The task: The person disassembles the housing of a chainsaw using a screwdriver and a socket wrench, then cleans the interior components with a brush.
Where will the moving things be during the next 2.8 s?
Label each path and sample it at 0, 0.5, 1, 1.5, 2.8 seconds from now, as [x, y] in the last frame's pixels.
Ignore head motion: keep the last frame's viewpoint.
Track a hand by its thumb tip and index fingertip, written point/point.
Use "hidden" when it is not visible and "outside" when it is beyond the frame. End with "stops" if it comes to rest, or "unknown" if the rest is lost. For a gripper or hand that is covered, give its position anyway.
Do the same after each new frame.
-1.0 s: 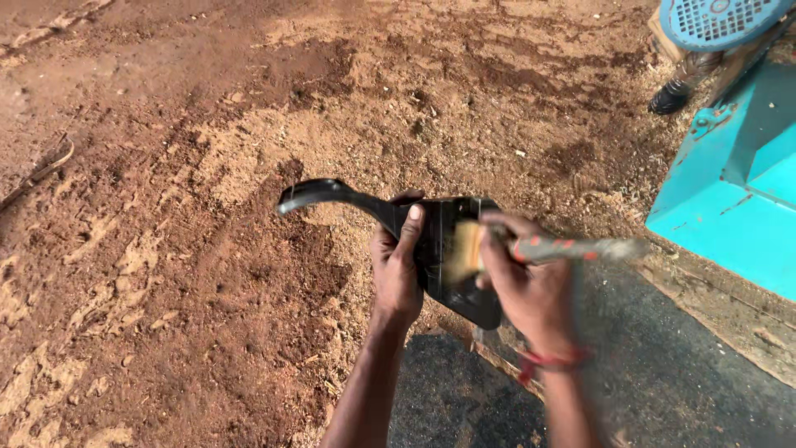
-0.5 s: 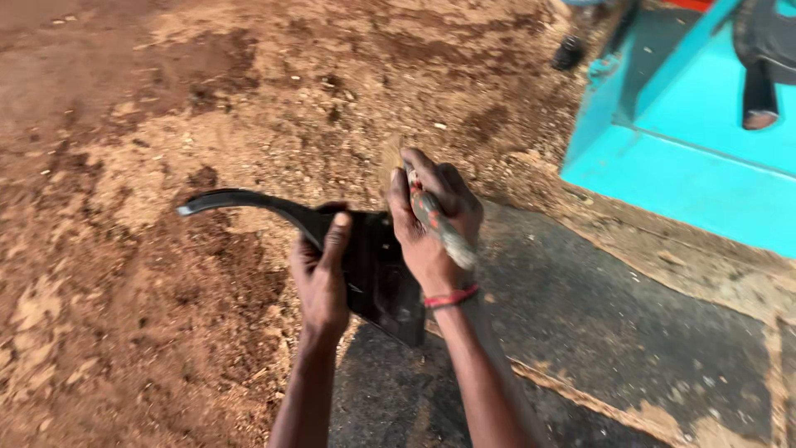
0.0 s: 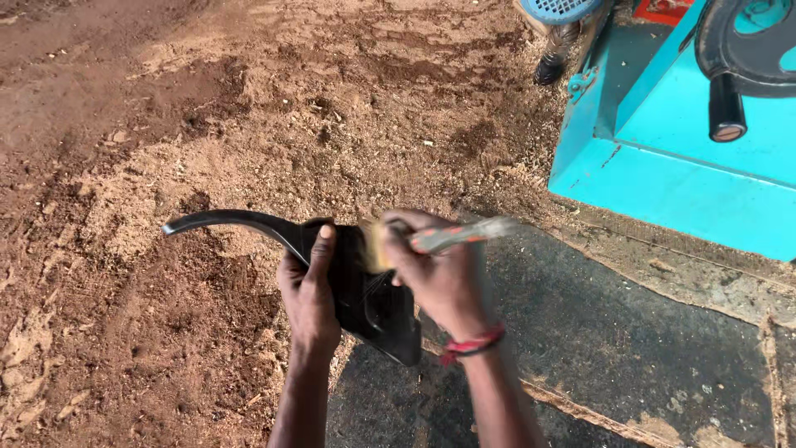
black chainsaw cover with hand guard: [350, 271] [362, 271] [356, 256] [365, 269] [338, 273]
paintbrush with grey and orange handle: [433, 239] [425, 222] [464, 228] [436, 204] [420, 238]
left hand: [324, 231]/[336, 229] [349, 239]/[348, 234] [340, 221]/[345, 224] [297, 214]/[343, 218] [293, 241]/[322, 248]
right hand: [389, 234]/[387, 218] [399, 195]/[402, 195] [420, 206]/[419, 186] [394, 194]/[390, 176] [388, 227]/[390, 223]

